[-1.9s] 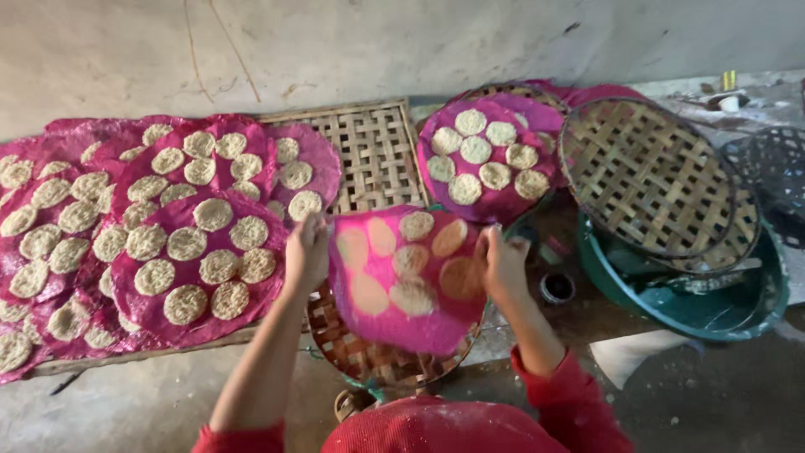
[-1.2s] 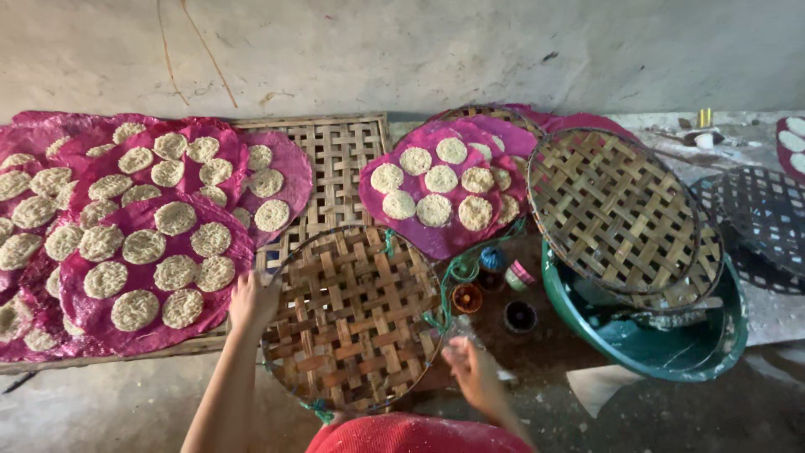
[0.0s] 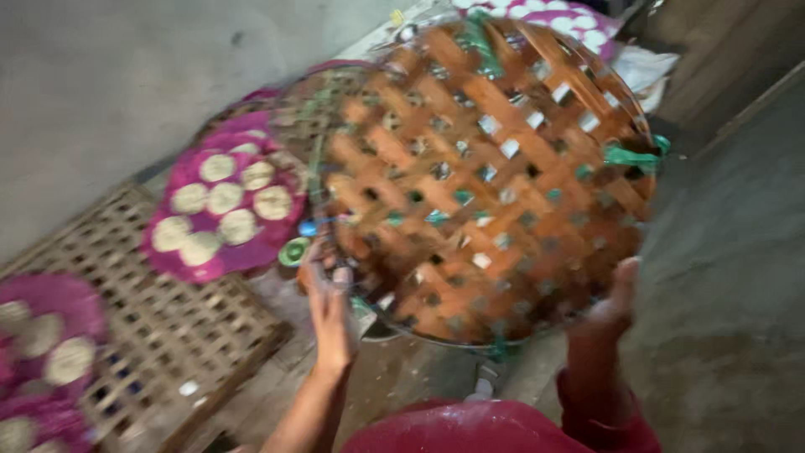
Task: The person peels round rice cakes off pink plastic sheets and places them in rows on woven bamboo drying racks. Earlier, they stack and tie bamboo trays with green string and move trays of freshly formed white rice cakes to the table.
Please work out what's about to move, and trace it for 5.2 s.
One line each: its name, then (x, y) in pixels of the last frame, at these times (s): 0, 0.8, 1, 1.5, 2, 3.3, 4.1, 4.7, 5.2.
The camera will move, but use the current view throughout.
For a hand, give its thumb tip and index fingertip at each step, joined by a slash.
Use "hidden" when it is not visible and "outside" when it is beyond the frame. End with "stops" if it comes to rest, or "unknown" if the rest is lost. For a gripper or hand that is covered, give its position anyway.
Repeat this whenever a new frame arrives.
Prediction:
round bamboo tray with green strings: (484, 182) (544, 45) (504, 43) (537, 65) stops
purple sheet of white rice cakes: (572, 28) (572, 28) (572, 28) (572, 28) (553, 55) (480, 65) (474, 68) stops
small light green plastic cup: (294, 252) (294, 252) (294, 252) (294, 252) (294, 252) (294, 252) (294, 252) (276, 261) (289, 277)
left hand: (345, 279)/(320, 242) (470, 105)/(454, 87) (460, 101)/(436, 88) (437, 153)/(415, 135) (509, 57)/(500, 54) (431, 103)/(416, 102) (510, 124)/(488, 112) (299, 253)/(245, 266) (296, 276)/(256, 274)
right hand: (617, 272)/(604, 264) (596, 90)/(591, 90) (548, 76)/(542, 77) (542, 111)/(534, 118) (582, 56)/(589, 53) (490, 26)/(486, 20) (484, 27)/(481, 19) (429, 44)/(427, 39) (455, 43)/(452, 39)

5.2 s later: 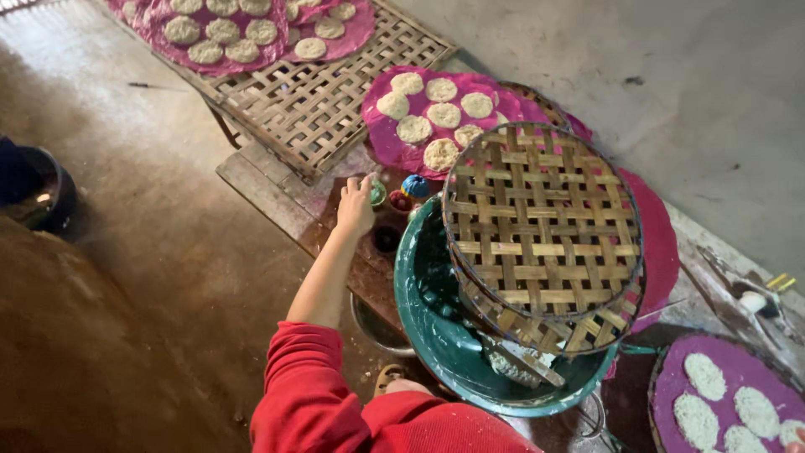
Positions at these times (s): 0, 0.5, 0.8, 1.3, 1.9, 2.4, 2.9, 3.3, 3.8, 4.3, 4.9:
round woven bamboo tray: (541, 220) (541, 220) (541, 220) (541, 220) (541, 220) (504, 199) (612, 220) (776, 445) outside stops
small light green plastic cup: (375, 193) (624, 395) outside (732, 338) outside outside hidden hidden hidden hidden hidden
small orange plastic cup: (376, 205) (471, 280) (538, 333) (671, 437) (664, 438) (664, 438) (664, 438) hidden hidden hidden hidden
small blue plastic cup: hidden hidden outside (756, 354) (756, 354) (756, 354) (756, 354) hidden hidden hidden hidden
left hand: (378, 200)/(373, 163) (596, 412)/(636, 324) outside/(699, 414) outside/(676, 387) (541, 352)/(545, 315) (433, 229)/(401, 207) (522, 230)/(512, 193) (635, 348)/(634, 319) (653, 349)/(648, 319) outside outside
right hand: (768, 387)/(777, 383) (646, 403)/(641, 372) outside (743, 340)/(753, 336) outside outside outside outside outside outside outside

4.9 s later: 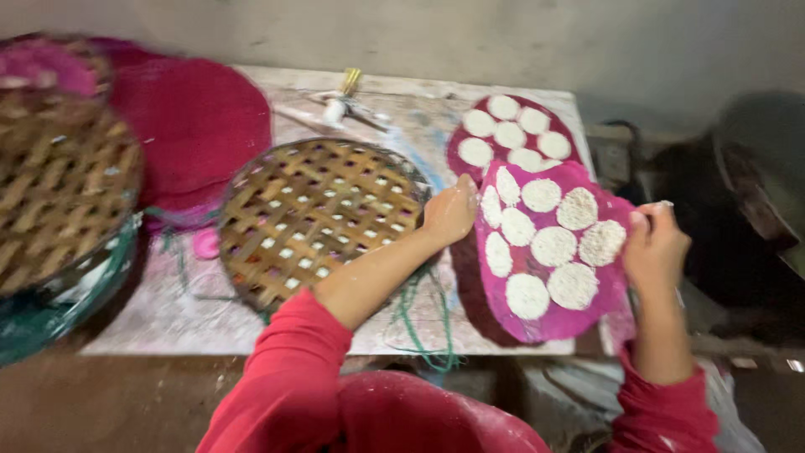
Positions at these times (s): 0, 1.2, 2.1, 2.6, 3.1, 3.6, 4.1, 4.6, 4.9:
round woven bamboo tray: (50, 189) (50, 189) (50, 189) (50, 189) (50, 189) (50, 189) (12, 188) (115, 113) (324, 205)
magenta sheet of white rice cakes: (551, 249) (334, 213) (334, 213) (334, 213) (334, 213) (334, 213) (334, 213) (334, 213) hidden
small purple plastic cup: hidden outside outside (160, 226) (332, 290) (432, 196) (402, 171) (402, 171) hidden
small olive green plastic cup: hidden hidden outside (102, 229) (303, 294) (305, 292) (305, 292) (305, 292) hidden
small blue plastic cup: hidden hidden outside (130, 232) (245, 154) (295, 152) (286, 147) (286, 147) hidden
left hand: (472, 196)/(464, 189) outside outside (187, 264)/(94, 159) (266, 168)/(217, 118) (311, 169)/(279, 123) outside (17, 218)/outside (236, 224)/(229, 192)

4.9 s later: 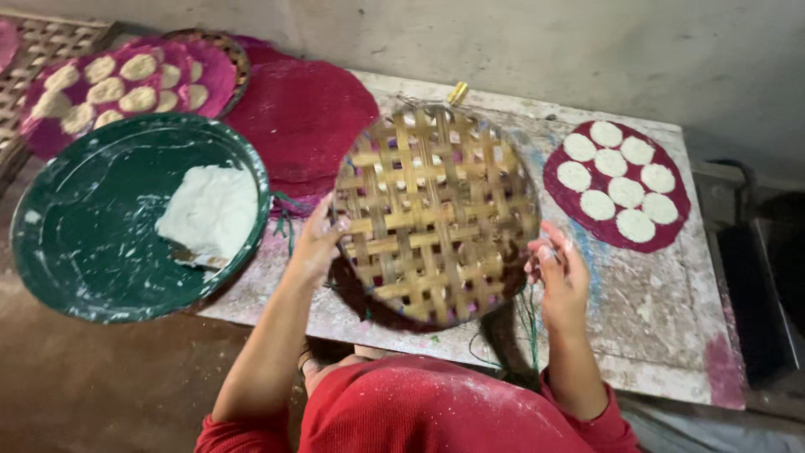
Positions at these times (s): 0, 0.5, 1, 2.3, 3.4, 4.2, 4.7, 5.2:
round bamboo tray with green strings: hidden hidden hidden hidden hidden (412, 305) (383, 305) (467, 352)
round woven bamboo tray: hidden hidden hidden hidden (447, 313) (411, 313) (407, 319) (491, 372)
round woven bamboo tray: (435, 211) (439, 209) (427, 227) (427, 227) (427, 227) (425, 307) (422, 311) (493, 357)
dark red sheet of white rice cakes: (616, 185) (616, 185) (616, 185) (627, 328) (438, 213) (444, 221) (437, 220) (546, 216)
left hand: (351, 219)/(346, 188) (342, 218)/(337, 191) (307, 217)/(301, 203) (589, 256)/(582, 251) (339, 178)/(343, 165) (326, 104)/(341, 115) (318, 125)/(318, 121) (503, 119)/(499, 124)
right hand: (546, 250)/(548, 227) (530, 256)/(538, 234) (566, 245)/(575, 233) (723, 389)/(726, 393) (539, 194)/(539, 191) (728, 248)/(705, 252) unknown

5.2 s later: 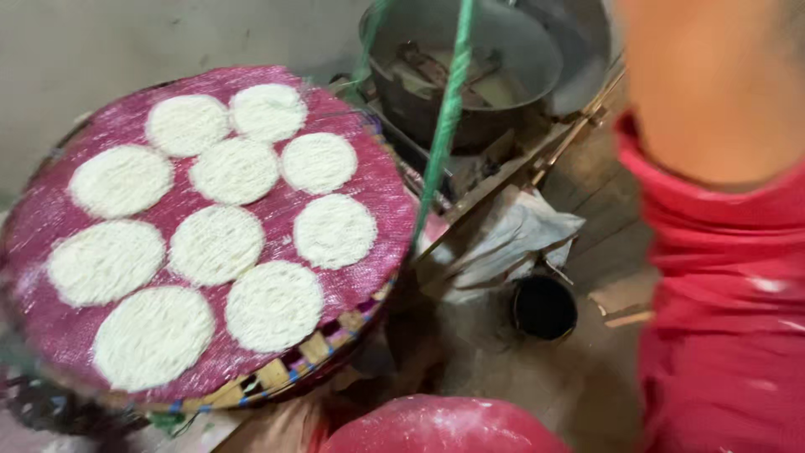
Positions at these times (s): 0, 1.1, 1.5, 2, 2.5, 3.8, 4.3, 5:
round bamboo tray with green strings: (252, 390) (467, 107) (464, 127) (469, 134) hidden hidden hidden hidden
round woven bamboo tray: (277, 384) (468, 98) (465, 120) (464, 129) hidden hidden hidden hidden
round woven bamboo tray: (270, 371) (457, 102) (451, 124) (438, 133) (438, 133) hidden hidden hidden
dark red sheet of white rice cakes: (208, 226) (456, 25) (453, 52) (440, 62) (440, 62) hidden hidden hidden
large metal pot lid: (581, 57) (581, 57) (581, 57) (497, 67) (508, 28) (442, 59) (456, 49) hidden
left hand: (15, 200)/(14, 209) outside (260, 28)/(241, 46) (348, 95)/(333, 83) (330, 314)/(315, 315) (401, 359)/(382, 361) (397, 376)/(376, 374) outside

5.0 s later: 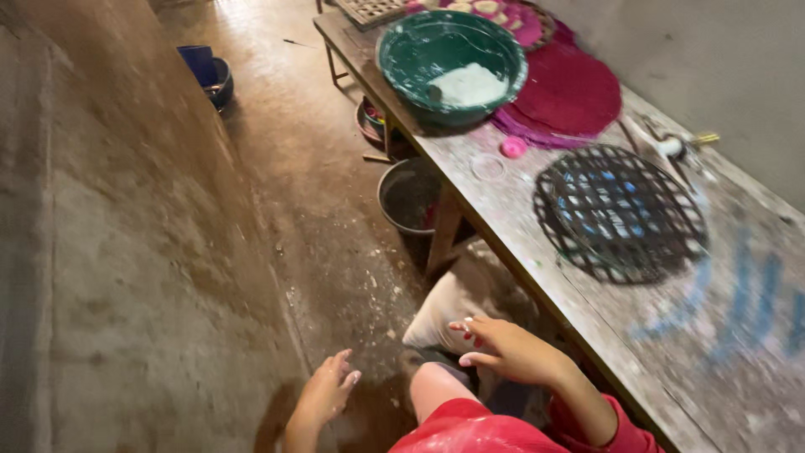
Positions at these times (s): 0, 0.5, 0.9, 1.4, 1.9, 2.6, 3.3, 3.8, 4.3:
round steamed rice cake: hidden hidden hidden hidden hidden hidden hidden (390, 21) (395, 37)
left hand: (359, 369)/(350, 345) (264, 268)/(250, 258) (248, 100)/(252, 94) (319, 12)/(326, 15) outside outside outside/(395, 10) outside outside
right hand: (466, 362)/(455, 326) (336, 175)/(331, 157) outside outside outside outside outside (404, 12)/(418, 20) (388, 42)/(393, 40)

